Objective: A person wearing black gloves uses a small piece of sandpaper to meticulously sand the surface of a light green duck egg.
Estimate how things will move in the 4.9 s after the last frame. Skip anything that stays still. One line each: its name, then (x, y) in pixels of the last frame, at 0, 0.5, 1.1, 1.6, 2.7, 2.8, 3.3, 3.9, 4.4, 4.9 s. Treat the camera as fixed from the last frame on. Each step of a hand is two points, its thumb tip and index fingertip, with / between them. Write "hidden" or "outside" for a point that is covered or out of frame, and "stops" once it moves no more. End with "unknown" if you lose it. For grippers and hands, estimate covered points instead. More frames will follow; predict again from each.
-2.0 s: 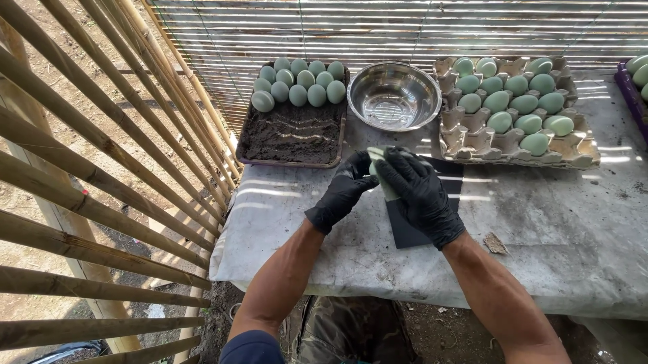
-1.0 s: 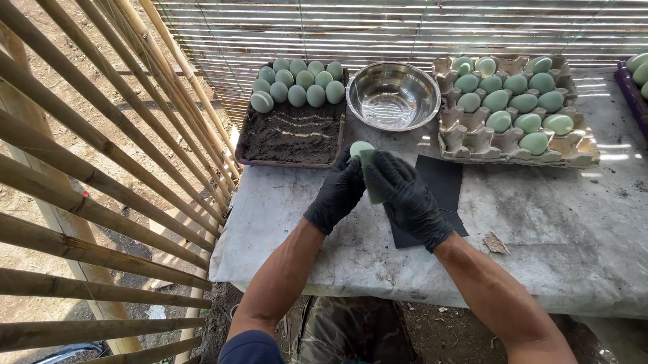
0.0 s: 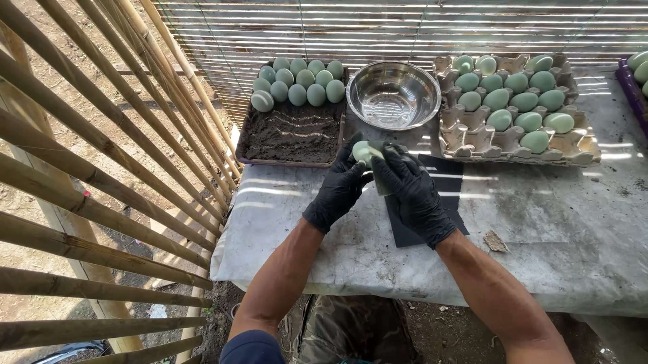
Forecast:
light green duck egg: (362, 153) (369, 158) (368, 156) (367, 161) (375, 160) (371, 162) (375, 159) (367, 159) (372, 160) (379, 165)
small green sandpaper piece: (382, 172) (385, 167) (380, 170) (378, 168) (390, 161) (381, 170) (394, 164) (378, 172) (384, 168) (392, 162)
left hand: (367, 160)/(360, 135) (370, 162)/(367, 146) (374, 161)/(373, 145) (378, 166)/(370, 150) (377, 169)/(372, 147) (379, 170)/(374, 148) (375, 164)/(374, 150) (378, 159)/(377, 146) (373, 158)/(376, 148) (379, 169)/(375, 151)
right hand: (380, 180)/(370, 159) (385, 180)/(378, 156) (380, 182)/(369, 158) (382, 181)/(371, 157) (387, 173)/(381, 150) (380, 181)/(371, 158) (388, 170)/(388, 150) (381, 184)/(368, 162) (382, 178)/(377, 151) (392, 170)/(384, 146)

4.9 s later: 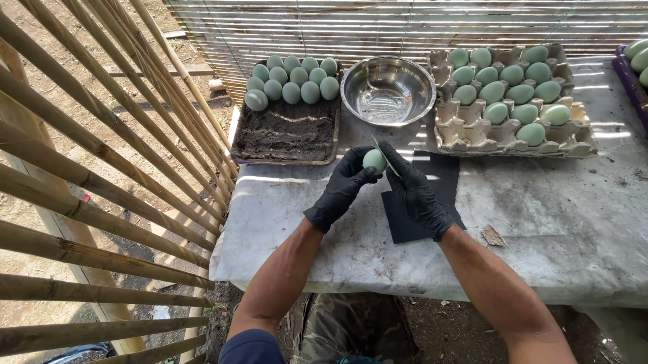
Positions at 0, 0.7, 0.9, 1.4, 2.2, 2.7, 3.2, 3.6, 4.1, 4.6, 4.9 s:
light green duck egg: (375, 162) (370, 159) (367, 157) (376, 164) (369, 163) (366, 163) (368, 157) (368, 157) (363, 155) stops
small green sandpaper piece: (387, 159) (383, 160) (378, 166) (386, 160) (371, 174) (376, 170) (387, 159) (385, 163) (376, 172) stops
left hand: (375, 166)/(370, 148) (373, 164)/(369, 143) (373, 164)/(367, 146) (374, 166)/(375, 148) (377, 165)/(371, 148) (375, 168)/(366, 150) (368, 161)/(364, 150) (368, 161)/(366, 149) (366, 157)/(365, 148) stops
right hand: (387, 167)/(379, 143) (385, 170)/(377, 146) (378, 178)/(368, 152) (385, 170)/(378, 146) (377, 185)/(363, 166) (380, 179)/(366, 158) (391, 167)/(380, 145) (389, 173)/(377, 150) (377, 183)/(362, 162) stops

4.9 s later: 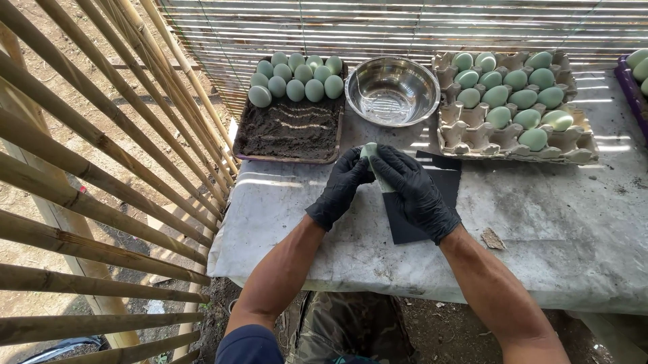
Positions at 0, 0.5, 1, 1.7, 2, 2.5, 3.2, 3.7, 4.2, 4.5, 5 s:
small green sandpaper piece: (380, 170) (379, 171) (377, 171) (389, 164) (381, 167) (390, 161) (373, 177) (378, 173) (389, 168) (377, 177) (377, 174)
left hand: (368, 155)/(370, 148) (367, 155)/(369, 151) (367, 151)/(369, 146) (369, 153)/(370, 144) (372, 159)/(368, 143) (376, 166)/(365, 142) (362, 151)/(364, 140) (360, 150)/(361, 138) (364, 155)/(370, 145) (366, 157)/(367, 140) (358, 146)/(360, 131)
right hand: (380, 182)/(367, 157) (380, 182)/(367, 158) (379, 182)/(363, 161) (396, 176)/(384, 149) (383, 178)/(373, 154) (395, 173)/(382, 147) (384, 191)/(361, 172) (380, 183)/(368, 163) (386, 177)/(376, 152) (376, 189)/(362, 171) (378, 184)/(363, 166)

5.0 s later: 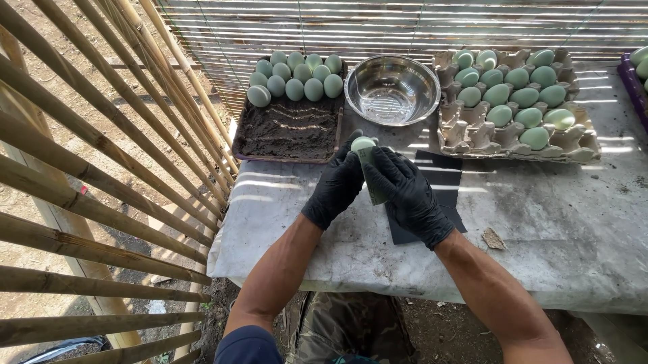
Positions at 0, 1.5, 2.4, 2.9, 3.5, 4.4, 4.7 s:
light green duck egg: (362, 146) (371, 156) (364, 148) (365, 147) (365, 152) (375, 161) (365, 150)
small green sandpaper piece: (376, 175) (387, 159) (382, 166) (376, 173) (382, 163) (391, 158) (375, 170)
left hand: (356, 146)/(359, 132) (371, 163)/(365, 140) (364, 153)/(360, 139) (360, 150)/(363, 141) (364, 154)/(366, 136) (376, 167)/(371, 146) (366, 155)/(366, 141)
right hand: (376, 185)/(361, 167) (391, 171)/(378, 147) (383, 176)/(376, 152) (378, 181)/(362, 162) (386, 177)/(375, 152) (391, 168)/(383, 144) (376, 179)/(363, 156)

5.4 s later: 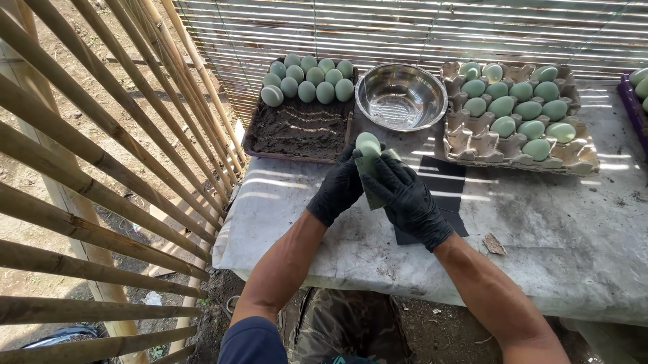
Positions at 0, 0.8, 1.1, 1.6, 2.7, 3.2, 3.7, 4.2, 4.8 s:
light green duck egg: (368, 144) (377, 150) (373, 151) (370, 163) (382, 166) (374, 159) (371, 150) (369, 157) (373, 165)
small green sandpaper piece: (374, 180) (378, 170) (380, 174) (383, 173) (393, 163) (393, 165) (378, 172) (388, 166) (383, 170)
left hand: (364, 147)/(366, 137) (378, 154)/(383, 150) (373, 157)/(371, 143) (386, 170)/(376, 149) (396, 180)/(384, 154) (384, 167)/(372, 149) (368, 153)/(368, 147) (379, 160)/(370, 145) (390, 170)/(379, 152)
right hand: (379, 197)/(362, 178) (382, 187)/(361, 174) (383, 191)/(364, 173) (386, 188)/(370, 169) (394, 176)/(388, 151) (394, 178)/(388, 152) (380, 186)/(370, 166) (389, 178)/(381, 155) (386, 184)/(374, 164)

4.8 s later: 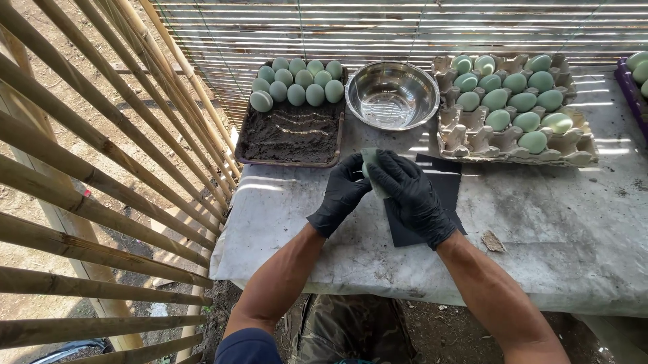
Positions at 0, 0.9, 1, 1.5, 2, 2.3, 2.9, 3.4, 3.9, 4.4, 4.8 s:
light green duck egg: (367, 167) (369, 160) (371, 161) (374, 153) (373, 159) (373, 162) (372, 153) hidden hidden hidden hidden
small green sandpaper piece: (376, 173) (404, 154) (395, 155) (374, 175) (377, 174) (385, 162) (368, 180) (373, 169) (376, 170) stops
left hand: (383, 171)/(372, 154) (371, 165)/(367, 150) (373, 165)/(369, 151) (374, 163)/(372, 151) (374, 161)/(374, 151) (375, 162)/(375, 150) (372, 163)/(371, 149) (369, 161)/(367, 149) (374, 163)/(371, 150) (371, 160)/(369, 150) (367, 156)/(366, 148)
right hand: (379, 187)/(366, 167) (408, 156)/(409, 140) (393, 164)/(393, 142) (383, 190)/(368, 170) (383, 182)/(371, 163) (397, 178)/(388, 148) (382, 192)/(362, 168) (386, 185)/(372, 160) (389, 184)/(372, 159) (390, 186)/(374, 157) (390, 190)/(377, 158)

